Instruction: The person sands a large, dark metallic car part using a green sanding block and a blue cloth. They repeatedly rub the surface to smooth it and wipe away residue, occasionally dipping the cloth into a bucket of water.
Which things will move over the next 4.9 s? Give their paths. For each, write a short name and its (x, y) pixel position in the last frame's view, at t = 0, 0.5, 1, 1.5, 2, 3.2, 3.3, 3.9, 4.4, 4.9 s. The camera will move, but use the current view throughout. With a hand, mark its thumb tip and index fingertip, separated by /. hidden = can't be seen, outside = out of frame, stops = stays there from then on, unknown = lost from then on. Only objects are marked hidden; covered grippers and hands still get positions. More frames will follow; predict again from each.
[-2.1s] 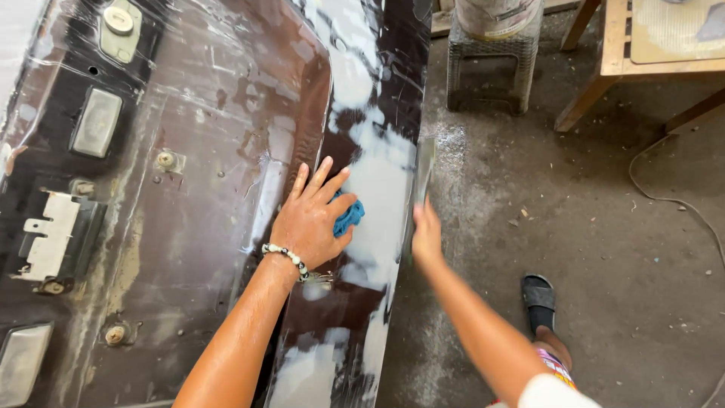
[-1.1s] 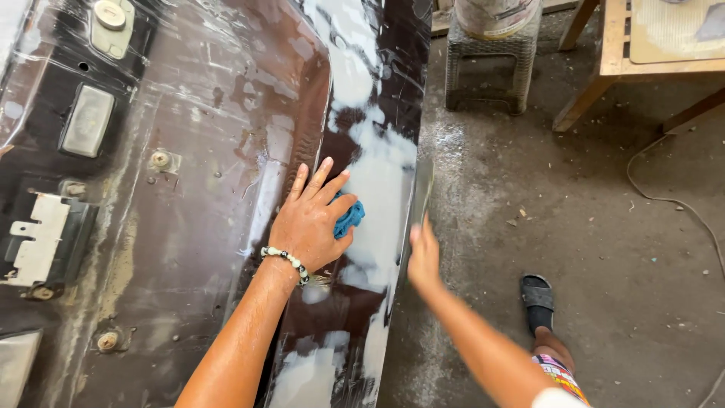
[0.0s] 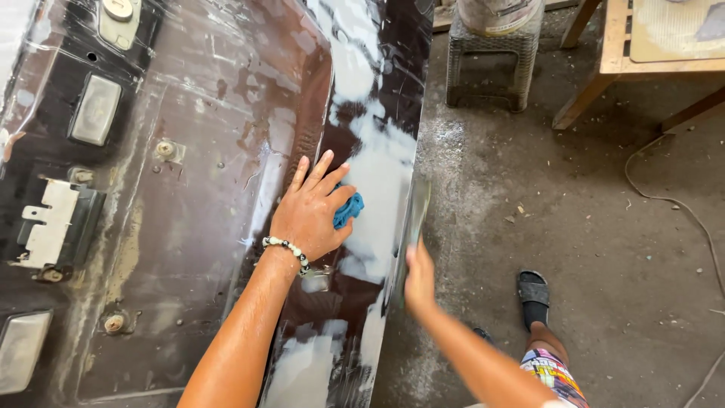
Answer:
green sanding block with sandpaper: (416, 232) (408, 276) (414, 209) (357, 209) (362, 214) (359, 212) (359, 209) (357, 212) (358, 210) (356, 216)
blue cloth: (348, 207) (351, 211) (348, 207) (338, 189) (339, 190) (334, 187) (335, 185) (334, 188) (334, 186) (334, 193)
left hand: (349, 221)/(353, 195) (350, 221)/(354, 194) (347, 217)/(350, 193) (337, 208)/(359, 193) (337, 210)/(357, 195) (332, 208)/(352, 193) (332, 208)/(352, 193) (332, 209)/(351, 196) (331, 209)/(351, 195) (332, 215)/(351, 200)
right hand: (414, 241)/(414, 222) (409, 273)/(414, 252) (410, 228)/(418, 208) (356, 239)/(370, 205) (389, 254)/(402, 231) (377, 302)/(394, 269) (376, 308)/(392, 273) (378, 294)/(387, 260) (383, 280)/(392, 248) (382, 268)/(391, 237)

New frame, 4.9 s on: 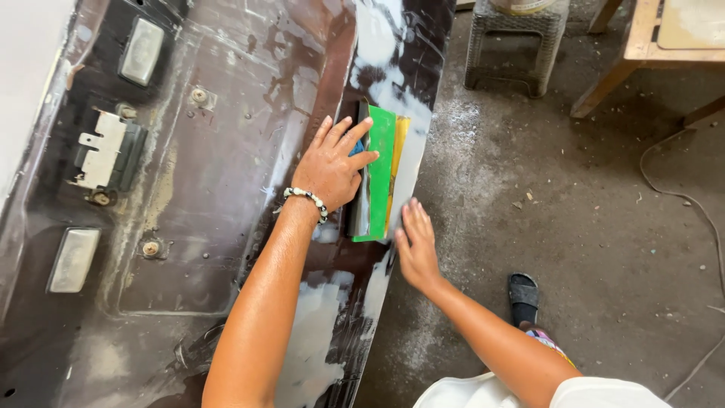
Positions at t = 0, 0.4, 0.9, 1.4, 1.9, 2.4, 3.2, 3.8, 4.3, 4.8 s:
green sanding block with sandpaper: (377, 172) (378, 168) (398, 150) (402, 196) (417, 170) (431, 149) (407, 194) (425, 145) (436, 136) (437, 133)
blue cloth: (358, 147) (355, 144) (339, 175) (341, 174) (342, 171) (345, 171) stops
left hand: (354, 169)/(374, 156) (353, 169)/(373, 155) (343, 190)/(347, 165) (344, 182)/(347, 161) (344, 185)/(349, 165) (347, 182)/(352, 162) stops
right hand: (396, 229)/(406, 200) (360, 213)/(398, 164) (389, 178)/(405, 144) (391, 209)/(411, 181) (402, 192)/(420, 166) (411, 175)/(430, 149) (399, 210)/(414, 181) (413, 176)/(430, 148) (418, 164)/(437, 138) (417, 163)/(437, 138)

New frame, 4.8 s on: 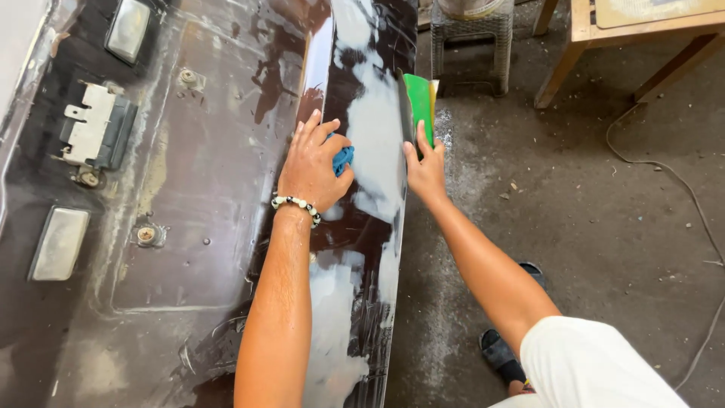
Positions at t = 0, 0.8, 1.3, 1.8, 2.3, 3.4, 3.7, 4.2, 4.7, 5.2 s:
green sanding block with sandpaper: (419, 124) (401, 189) (405, 169) (405, 160) (414, 137) (398, 165) (414, 124) (415, 117) (367, 175) (367, 175)
left hand: (347, 165)/(348, 147) (346, 163)/(347, 147) (344, 162)/(346, 146) (345, 160)/(347, 142) (345, 159)/(347, 142) (345, 156)/(346, 139) (346, 156)/(346, 139) (350, 152)/(348, 136) (360, 161)/(350, 109) (361, 163)/(348, 114)
right hand: (405, 154)/(419, 129) (396, 203)/(407, 175) (397, 187)/(410, 160) (397, 181)/(411, 155) (400, 161)/(416, 137) (388, 193)/(400, 166) (396, 154)/(410, 132) (396, 144)/(411, 120) (387, 231)/(396, 198) (394, 226)/(400, 197)

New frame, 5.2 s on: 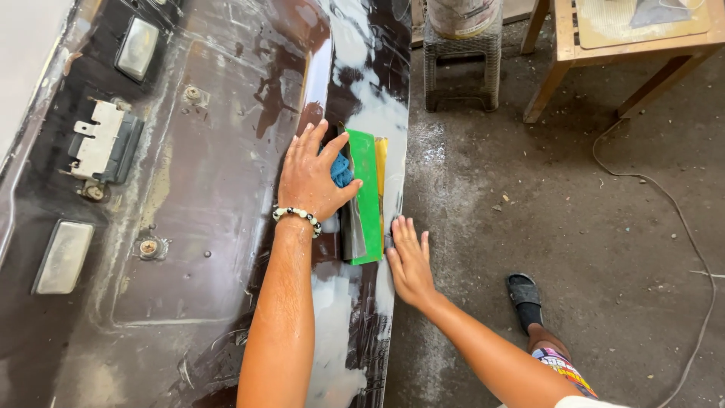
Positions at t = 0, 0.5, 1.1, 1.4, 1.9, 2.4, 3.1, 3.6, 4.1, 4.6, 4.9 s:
green sanding block with sandpaper: (364, 196) (364, 196) (367, 198) (364, 200) (365, 204) (364, 200) (369, 201) (373, 207) (395, 182) (395, 203) (404, 180)
left hand: (357, 184)/(345, 136) (358, 182)/(345, 134) (361, 186)/(347, 139) (359, 187)/(346, 142) (358, 189)/(345, 143) (358, 188)/(345, 141) (360, 187)/(347, 141) (352, 169)/(349, 147) (350, 167)/(346, 145) stops
right hand: (391, 245)/(397, 215) (394, 210)/(400, 185) (399, 133)/(410, 116) (389, 204)/(395, 174) (385, 220)/(390, 187) (387, 211)/(393, 178) (396, 242)/(395, 215) (359, 207)/(374, 161) (381, 165)/(391, 137) (377, 184)/(386, 155) (387, 159)/(397, 137)

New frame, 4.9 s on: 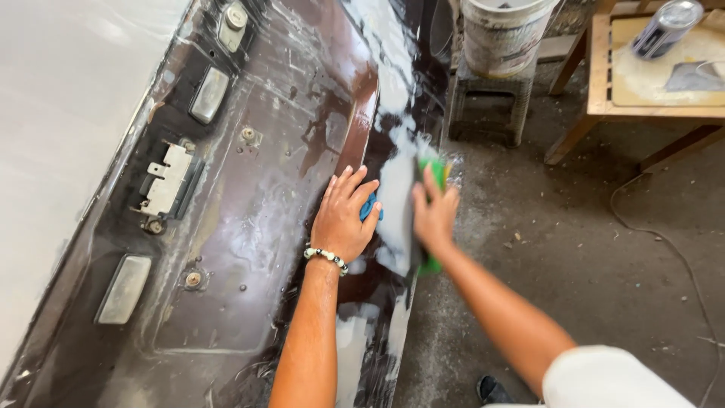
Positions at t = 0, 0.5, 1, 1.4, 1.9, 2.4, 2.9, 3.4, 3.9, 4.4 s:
green sanding block with sandpaper: (428, 215) (434, 211) (428, 219) (449, 180) (446, 185) (441, 180) (439, 170) (442, 166) (439, 167) (437, 169)
right hand: (414, 194)/(425, 172) (419, 190)/(430, 169) (417, 196)/(428, 176) (433, 161)/(445, 141) (433, 167)/(446, 149) (426, 164)/(437, 144) (429, 151)/(440, 135) (432, 145)/(444, 127) (430, 150)/(441, 132) (422, 151)/(432, 130)

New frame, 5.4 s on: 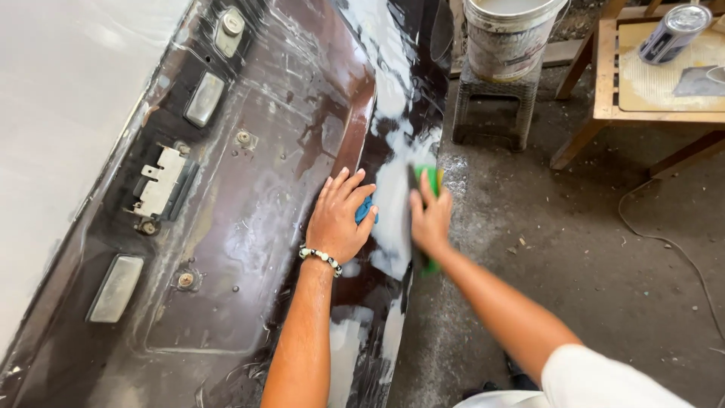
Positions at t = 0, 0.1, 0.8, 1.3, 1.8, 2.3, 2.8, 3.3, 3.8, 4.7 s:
green sanding block with sandpaper: (425, 215) (432, 195) (392, 279) (387, 267) (390, 260) (401, 254) (413, 204) (408, 206) (428, 210) (429, 246)
blue cloth: (364, 209) (362, 210) (356, 206) (348, 198) (352, 203) (369, 190) (368, 194) (362, 255) (362, 236) (362, 230)
left hand: (372, 210)/(370, 190) (371, 211)/(369, 190) (356, 206)/(359, 176) (348, 200)/(343, 162) (353, 203)/(355, 183) (373, 182)/(363, 175) (352, 193)/(354, 159) (363, 256)/(359, 206) (364, 238)/(359, 198) (363, 231)/(362, 196)
right hand: (412, 197)/(423, 173) (419, 174)/(432, 153) (379, 268)/(384, 238) (371, 253)/(374, 223) (376, 241)/(383, 210) (386, 242)/(394, 214) (392, 189)/(404, 163) (389, 194)/(399, 168) (410, 194)/(421, 170) (418, 219)/(429, 196)

